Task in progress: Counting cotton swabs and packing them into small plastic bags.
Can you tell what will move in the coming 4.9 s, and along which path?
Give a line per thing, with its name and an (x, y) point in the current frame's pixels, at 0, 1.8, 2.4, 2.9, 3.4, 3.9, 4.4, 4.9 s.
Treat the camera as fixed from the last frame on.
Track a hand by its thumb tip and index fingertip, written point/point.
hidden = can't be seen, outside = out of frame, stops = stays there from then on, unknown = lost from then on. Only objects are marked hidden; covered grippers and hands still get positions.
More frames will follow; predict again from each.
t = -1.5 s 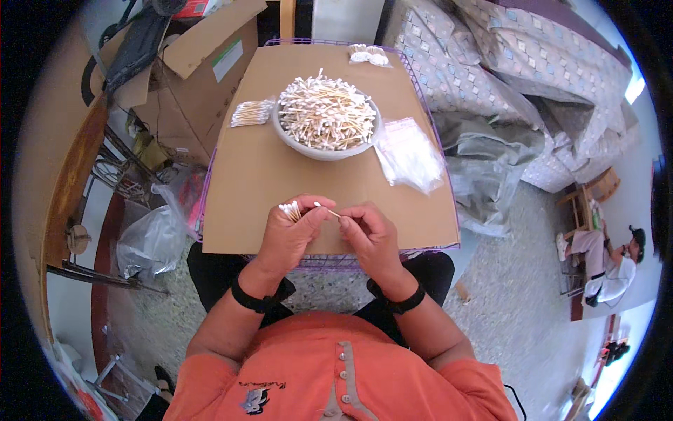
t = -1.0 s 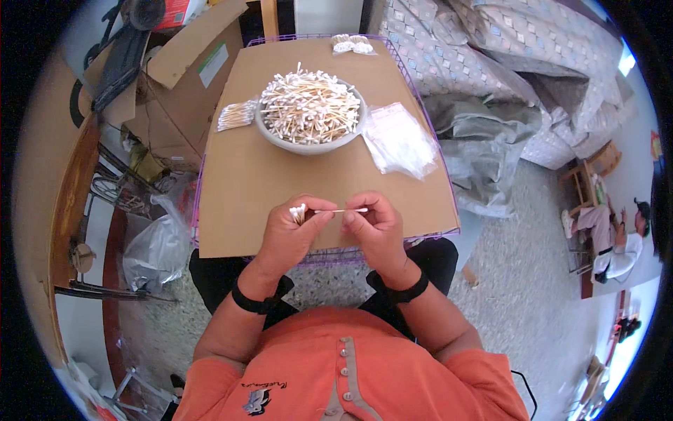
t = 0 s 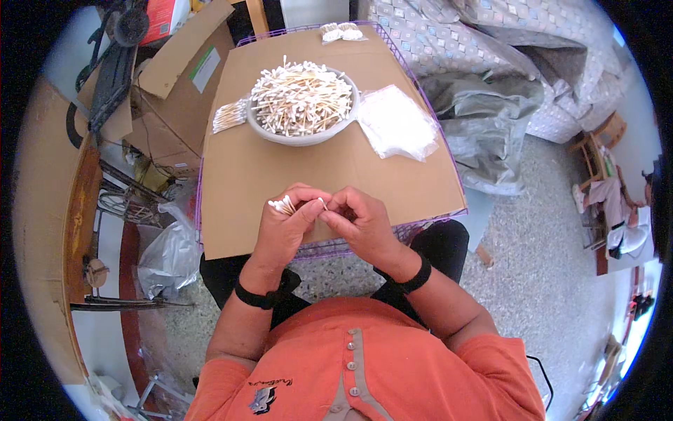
small clear zip bag of cotton swabs: (229, 115) (229, 115) (229, 115) (229, 115) (229, 115) (242, 158) (279, 209) (280, 211)
small bunch of cotton swabs: (283, 206) (330, 280) (336, 266) (322, 256) (363, 206) (371, 199) (347, 200) (339, 198)
left hand: (319, 202)/(325, 200) (352, 286)/(360, 285) (341, 276)/(351, 284) (319, 266)/(325, 277) (212, 123)/(215, 103) (233, 169)/(231, 155) (274, 194)/(269, 185) (283, 183)/(288, 176)
right hand: (325, 215)/(332, 213) (334, 299)/(309, 274) (339, 269)/(332, 262) (328, 261)/(323, 254) (377, 203)/(375, 200) (387, 196)/(387, 195) (363, 196)/(361, 192) (354, 193)/(354, 191)

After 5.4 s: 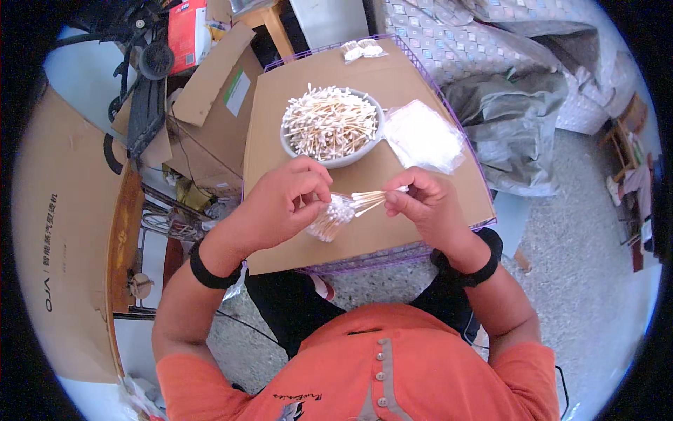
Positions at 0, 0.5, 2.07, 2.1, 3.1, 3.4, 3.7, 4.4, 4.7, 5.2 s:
small clear zip bag of cotton swabs: (332, 217) (343, 220) (359, 233) (358, 233) (369, 248) (369, 244) (369, 246) (362, 221) (346, 233) (341, 239)
small bunch of cotton swabs: (371, 200) (371, 192) (376, 213) (375, 212) (380, 218) (385, 212) (390, 216) hidden hidden hidden
left hand: (318, 205)/(318, 202) (335, 212)/(334, 206) (347, 216)/(348, 210) (349, 217)/(349, 211) (370, 221)/(371, 215) (371, 220)/(367, 210) (375, 221)/(370, 213) (348, 216)/(341, 210) (332, 230)/(323, 225) (323, 237)/(314, 232)
right hand: (389, 195)/(386, 192) (389, 194)/(390, 188) (389, 208)/(389, 206) (390, 208)/(390, 205) (391, 211)/(388, 208) (394, 203)/(393, 201) (393, 216)/(391, 213) (376, 226)/(362, 173) (359, 238)/(329, 210) (358, 247)/(330, 229)

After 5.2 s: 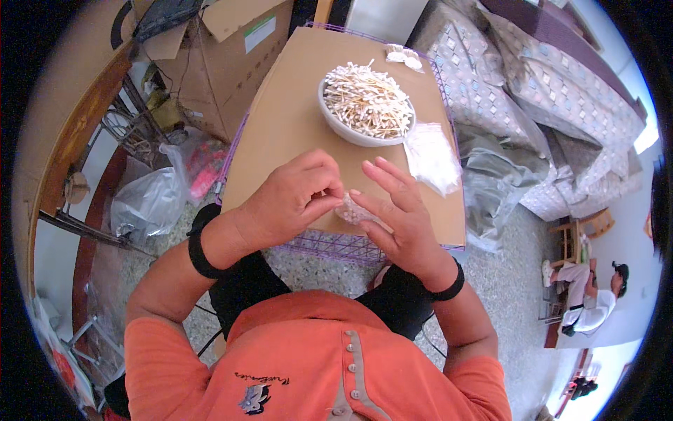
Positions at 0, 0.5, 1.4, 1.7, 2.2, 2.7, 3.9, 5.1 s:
small clear zip bag of cotton swabs: (351, 210) (356, 201) (361, 185) (356, 187) (348, 186) (354, 178) (355, 192) (367, 196)
left hand: (336, 202)/(331, 193) (337, 204)/(332, 193) (348, 198)/(357, 158) (352, 209)/(356, 174) (347, 201)/(352, 172) (348, 188)/(352, 167) (357, 201)/(360, 178) (356, 202)/(363, 180)
right hand: (363, 224)/(351, 197) (370, 215)/(358, 199) (383, 191)/(383, 184) (381, 190)/(383, 177) (374, 193)/(373, 180) (356, 196)/(359, 182) (364, 212)/(361, 174) (371, 203)/(377, 179)

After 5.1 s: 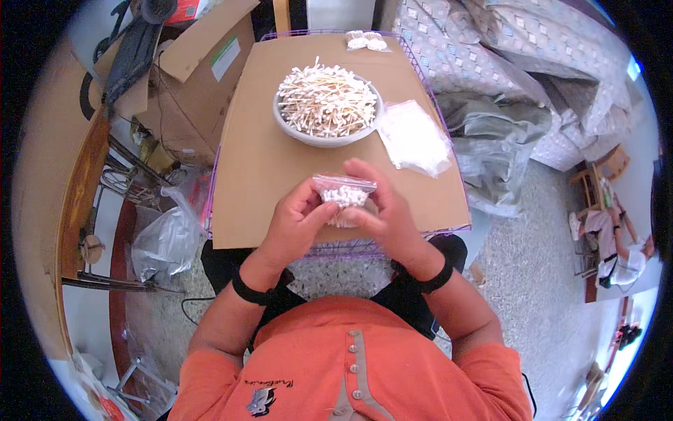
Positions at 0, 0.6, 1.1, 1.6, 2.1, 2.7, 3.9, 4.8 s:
small clear zip bag of cotton swabs: (344, 199) (344, 201) (339, 197) (328, 196) (345, 199) (345, 193) (355, 189) (356, 189)
left hand: (335, 207)/(339, 183) (323, 198)/(333, 190) (339, 211)/(340, 182) (336, 210)/(334, 185) (348, 211)/(348, 183) (348, 205)/(346, 181) (350, 204)/(339, 164) (347, 203)/(347, 171)
right hand: (348, 206)/(350, 179) (350, 219)/(346, 190) (353, 212)/(354, 169) (344, 217)/(333, 183) (364, 192)/(356, 182) (365, 189)/(359, 175) (377, 171)/(368, 167) (362, 189)/(363, 174)

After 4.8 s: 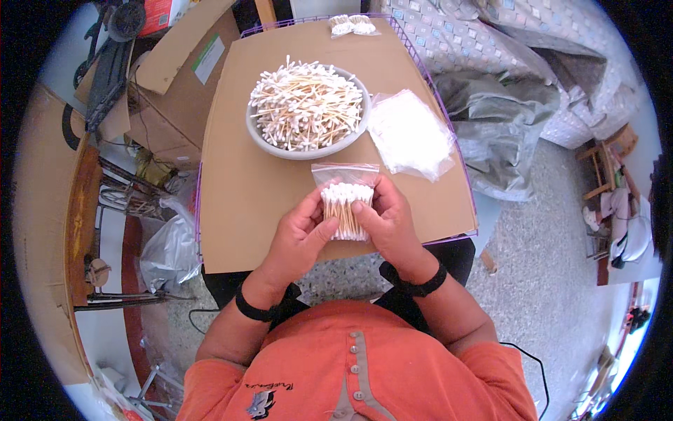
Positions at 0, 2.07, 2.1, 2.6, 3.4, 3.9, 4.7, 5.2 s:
small clear zip bag of cotton swabs: (346, 204) (356, 208) (357, 208) (350, 210) (320, 214) (352, 209) (364, 198) (364, 196)
left hand: (337, 221)/(336, 183) (351, 238)/(355, 215) (350, 238)/(354, 216) (348, 229)/(354, 207) (315, 210)/(320, 195) (354, 232)/(356, 207) outside (323, 357)/(335, 343)
right hand: (352, 204)/(353, 185) (356, 209)/(343, 185) (355, 212)/(343, 184) (360, 209)/(354, 177) (334, 202)/(324, 182) (377, 188)/(348, 187) (400, 172)/(374, 163) (396, 171)/(371, 162)

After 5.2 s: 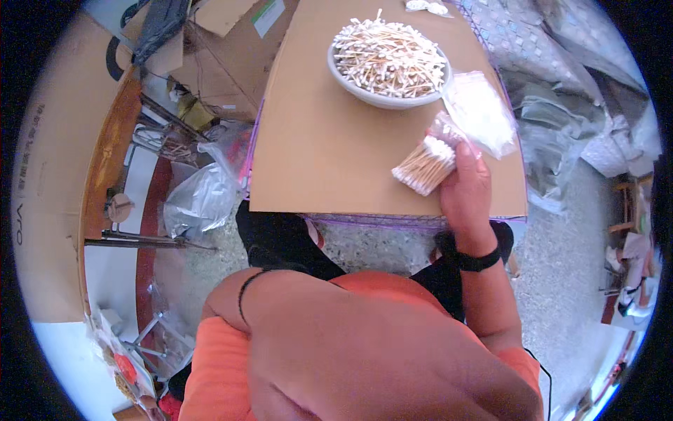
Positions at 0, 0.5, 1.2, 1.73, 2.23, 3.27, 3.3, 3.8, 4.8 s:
small clear zip bag of cotton swabs: (428, 162) (420, 179) (424, 190) (433, 182) (422, 168) (508, 65) (504, 49) outside outside
left hand: (417, 302)/(429, 287) (403, 160)/(406, 156) (409, 173)/(408, 171) (407, 165)/(415, 154) (409, 174)/(407, 155) (385, 183)/(384, 163) (384, 185)/(384, 166) (393, 207)/(393, 190) (388, 197)/(387, 185)
right hand: (464, 142)/(440, 130) (432, 171)/(413, 160) unknown

